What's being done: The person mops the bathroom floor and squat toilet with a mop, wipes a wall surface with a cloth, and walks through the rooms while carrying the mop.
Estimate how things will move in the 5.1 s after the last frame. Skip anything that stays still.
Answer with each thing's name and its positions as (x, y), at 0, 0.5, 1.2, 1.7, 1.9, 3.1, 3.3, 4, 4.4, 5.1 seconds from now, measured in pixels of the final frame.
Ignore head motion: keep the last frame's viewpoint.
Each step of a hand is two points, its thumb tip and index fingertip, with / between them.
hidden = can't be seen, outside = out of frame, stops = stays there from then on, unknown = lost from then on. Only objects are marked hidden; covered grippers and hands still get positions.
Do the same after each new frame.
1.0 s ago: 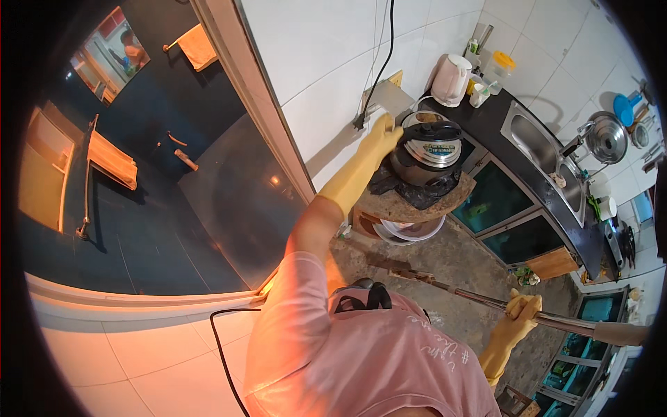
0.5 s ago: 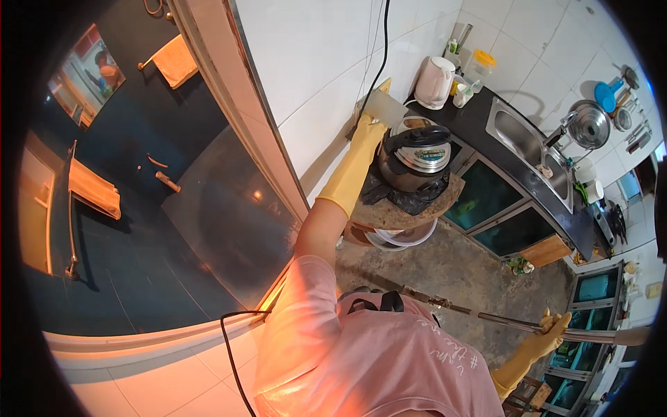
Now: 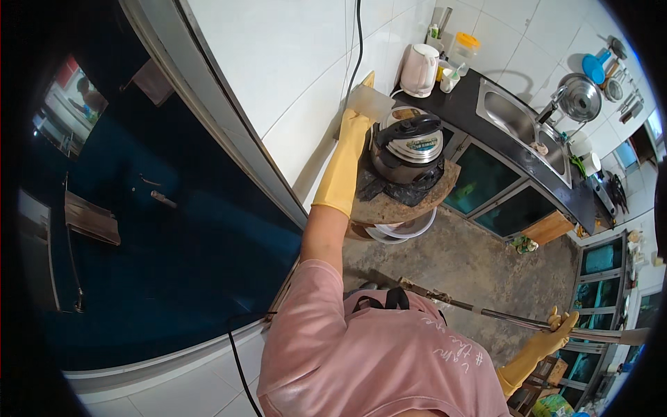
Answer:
sponge mop with metal handle: (495, 314) (493, 310) (529, 300) (562, 296) (569, 310) (580, 361) (577, 357) (527, 389) (527, 406) outside
left hand: (370, 112)/(371, 103) (374, 140)/(365, 121) (393, 141)/(385, 133) (496, 287)/(500, 277) (510, 290)/(513, 282) (533, 389)/(534, 388) (540, 375)/(542, 372) (526, 390)/(527, 384) (524, 410)/(525, 405) (539, 416)/outside
right hand: (576, 315)/(564, 320) (577, 315)/(565, 320) (580, 316)/(565, 324) (591, 302)/(583, 310) (594, 320)/(586, 325) (591, 373)/(589, 376) (586, 384)/(588, 383) unknown

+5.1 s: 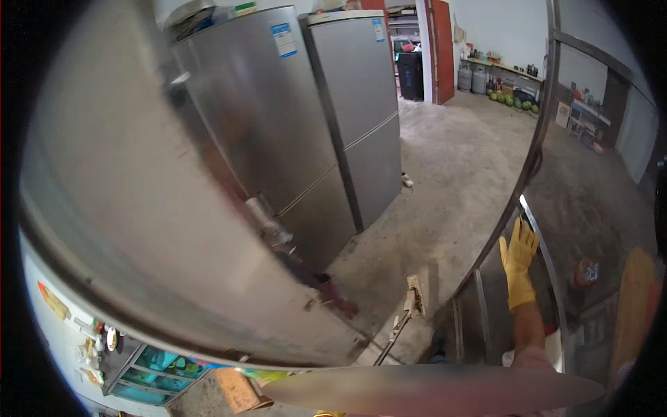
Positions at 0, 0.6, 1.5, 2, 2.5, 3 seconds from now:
sponge mop with metal handle: (388, 349) (416, 252) (424, 194) (464, 191) (478, 180) (470, 147)
metal-framed screen door: (558, 250) (578, 218) (518, 285) (519, 278) (519, 278) hidden
left hand: outside (405, 263)/(404, 268) (415, 197)/(411, 197) (457, 193)/(452, 192) (462, 176)/(457, 176) (464, 148)/(461, 151)
right hand: (501, 240)/(518, 219) (537, 228)/(550, 220) (437, 273)/(439, 289) (427, 284)/(427, 299) (480, 276)/(476, 286) (518, 215)/(516, 220)

